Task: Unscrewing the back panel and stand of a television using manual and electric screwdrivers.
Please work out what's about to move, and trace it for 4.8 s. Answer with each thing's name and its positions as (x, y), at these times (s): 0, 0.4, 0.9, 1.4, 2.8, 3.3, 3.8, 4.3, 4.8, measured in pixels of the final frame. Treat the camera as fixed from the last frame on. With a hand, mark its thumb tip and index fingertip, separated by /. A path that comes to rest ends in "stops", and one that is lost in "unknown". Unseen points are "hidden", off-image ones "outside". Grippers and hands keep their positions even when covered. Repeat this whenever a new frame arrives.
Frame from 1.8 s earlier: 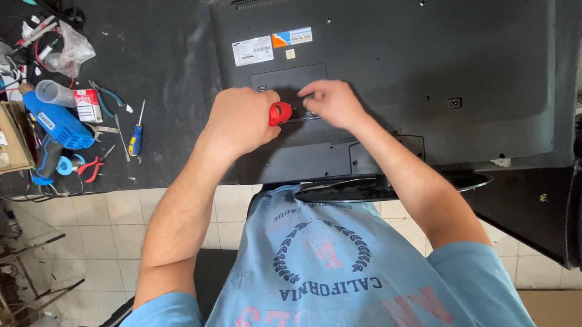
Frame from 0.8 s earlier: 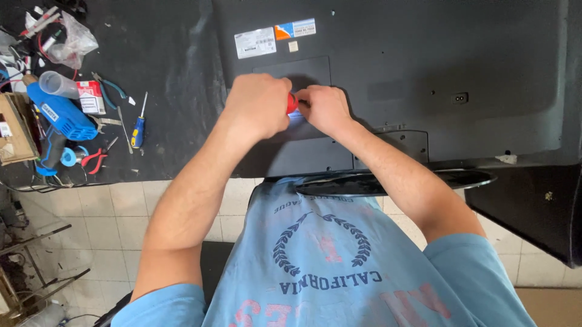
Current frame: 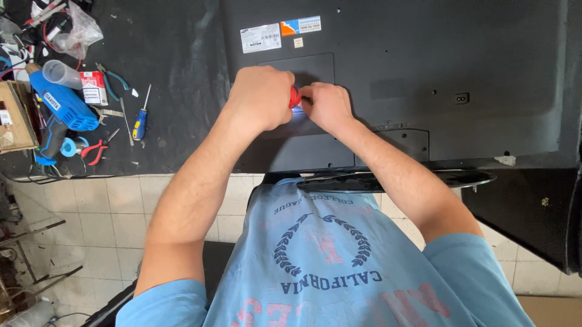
red and black electric screwdriver: (293, 97) (293, 97) (250, 60) outside outside outside outside outside outside
left hand: (281, 110)/(281, 98) (283, 108)/(282, 93) (241, 74)/(253, 52) outside outside outside outside outside outside
right hand: (303, 101)/(299, 99) (302, 102)/(303, 102) (300, 98)/(301, 95) (308, 72)/(304, 85) outside outside/(236, 1) outside/(233, 2) (227, 2)/outside outside

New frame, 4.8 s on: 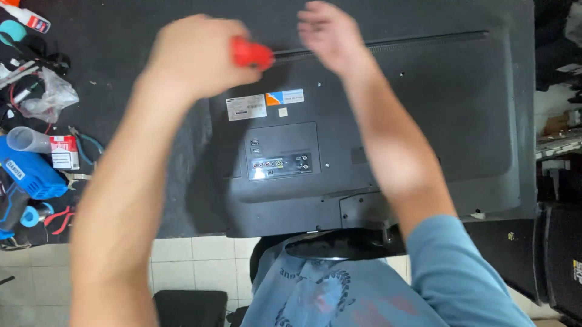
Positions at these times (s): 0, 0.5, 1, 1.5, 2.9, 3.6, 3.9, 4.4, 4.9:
red and black electric screwdriver: (250, 54) (374, 18) (392, 13) (393, 12) (369, 31) (378, 13) outside outside (563, 11)
left hand: (258, 75)/(240, 55) (368, 39)/(359, 35) (381, 34)/(378, 28) (377, 34)/(381, 31) (365, 27)/(371, 20) (375, 34)/(365, 28) (405, 6)/outside (540, 12)/(535, 5) (564, 11)/(563, 7)
right hand: (314, 11)/(309, 6) (381, 64)/(355, 40) (376, 62)/(371, 53) (370, 54)/(354, 49) (357, 42)/(369, 49) (353, 49)/(359, 51) (365, 28)/(368, 34) (512, 36)/(496, 18) (518, 51)/(507, 26)

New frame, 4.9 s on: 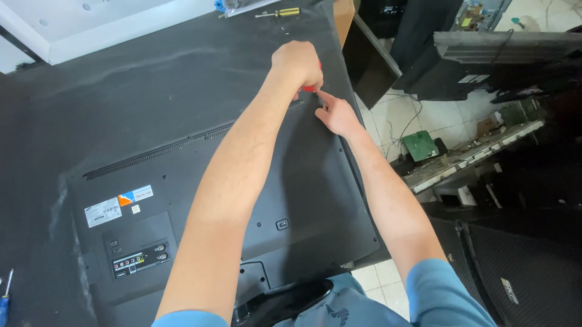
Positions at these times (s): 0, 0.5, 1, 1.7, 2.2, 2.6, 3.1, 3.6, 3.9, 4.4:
red and black electric screwdriver: (311, 86) (314, 89) (317, 91) hidden hidden (312, 91) (346, 129) (347, 136) (341, 136) hidden
left hand: (311, 87)/(311, 83) (308, 87)/(313, 83) (314, 85)/(318, 81) (314, 86)/(319, 81) (310, 87)/(318, 83) (311, 87)/(312, 83) (334, 142)/(331, 136) (334, 147)/(334, 135) (341, 143)/(332, 135) (362, 143)/(358, 139)
right hand: (322, 111)/(312, 91) (321, 111)/(312, 92) (319, 100)/(316, 92) (319, 100)/(316, 89) (317, 101)/(316, 93) (312, 95)/(312, 91) (348, 94)/(342, 102) (347, 143)/(344, 139) (345, 152)/(341, 147) (346, 150)/(348, 159)

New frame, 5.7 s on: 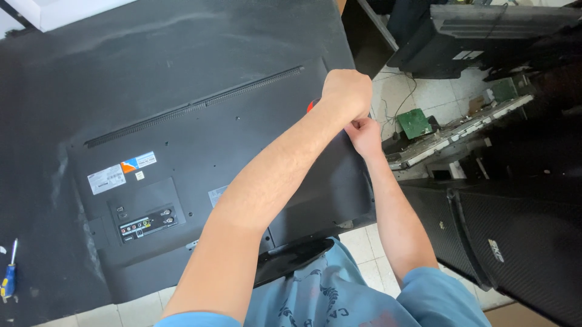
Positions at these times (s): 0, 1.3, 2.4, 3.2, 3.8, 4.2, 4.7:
red and black electric screwdriver: (312, 107) (368, 146) (384, 195) (370, 181) (361, 171) (375, 185) (376, 184)
left hand: (356, 109)/(353, 108) (355, 156)/(350, 149) (373, 199)/(367, 199) (387, 199)/(386, 195) (396, 200)/(391, 195) (407, 208)/(404, 205) (401, 208)/(402, 207)
right hand: (347, 121)/(354, 134) (338, 109)/(345, 111) (336, 113)/(347, 121) (397, 149)/(404, 163) (395, 170)/(401, 181) (381, 192)/(387, 200) (378, 212)/(382, 217)

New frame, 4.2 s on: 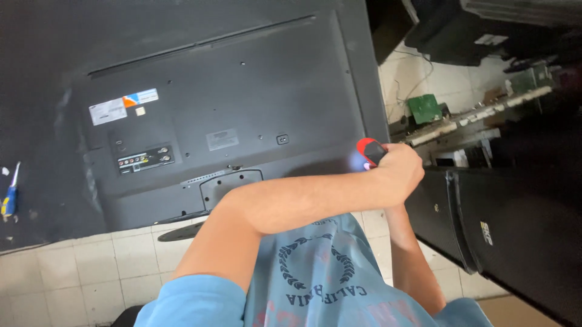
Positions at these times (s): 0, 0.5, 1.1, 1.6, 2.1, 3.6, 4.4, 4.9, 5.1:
red and black electric screwdriver: (372, 151) (373, 150) (375, 149) (376, 151) (348, 144) (309, 183) (292, 172) (294, 173) (304, 175)
left hand: (400, 176)/(398, 174) (395, 175)/(396, 174) (397, 174)/(399, 172) (396, 175)/(399, 172) (386, 166)/(388, 161) (331, 205)/(334, 203) (321, 192)/(320, 197) (324, 191)/(325, 193) (331, 194)/(333, 193)
right hand: (377, 159)/(382, 168) (372, 180)/(375, 186) (372, 189)/(374, 191) (365, 152)/(366, 153) (372, 160)/(373, 159) (385, 160)/(381, 161) (390, 137)/(400, 132) (387, 137)/(388, 133) (387, 138)/(387, 134)

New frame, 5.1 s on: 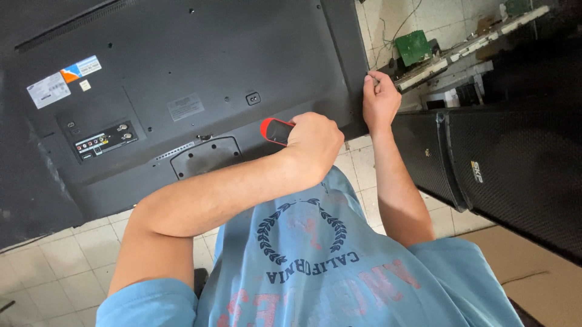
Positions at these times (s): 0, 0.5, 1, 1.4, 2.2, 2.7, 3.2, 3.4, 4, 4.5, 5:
red and black electric screwdriver: (277, 132) (288, 134) (289, 129) (281, 138) (279, 138) (279, 139) (279, 140) (277, 138) (260, 135) (254, 134) (257, 123)
left hand: (310, 148)/(311, 147) (311, 157)/(314, 152) (311, 156)/(317, 151) (306, 157)/(310, 158) (307, 158)/(314, 158) (311, 159)/(316, 156) (311, 161)/(316, 158) (308, 159)/(312, 157) (296, 154)/(301, 158) (297, 146)/(297, 157) (305, 136)/(300, 146)
right hand: (369, 80)/(368, 75) (353, 86)/(356, 85) (380, 76)/(367, 77) (347, 124)/(340, 124) (322, 149)/(323, 152) (321, 147)/(322, 151) (321, 146)/(323, 150) (321, 145)/(321, 150) (320, 144)/(315, 132) (313, 142)/(313, 130) (313, 141)/(325, 150)

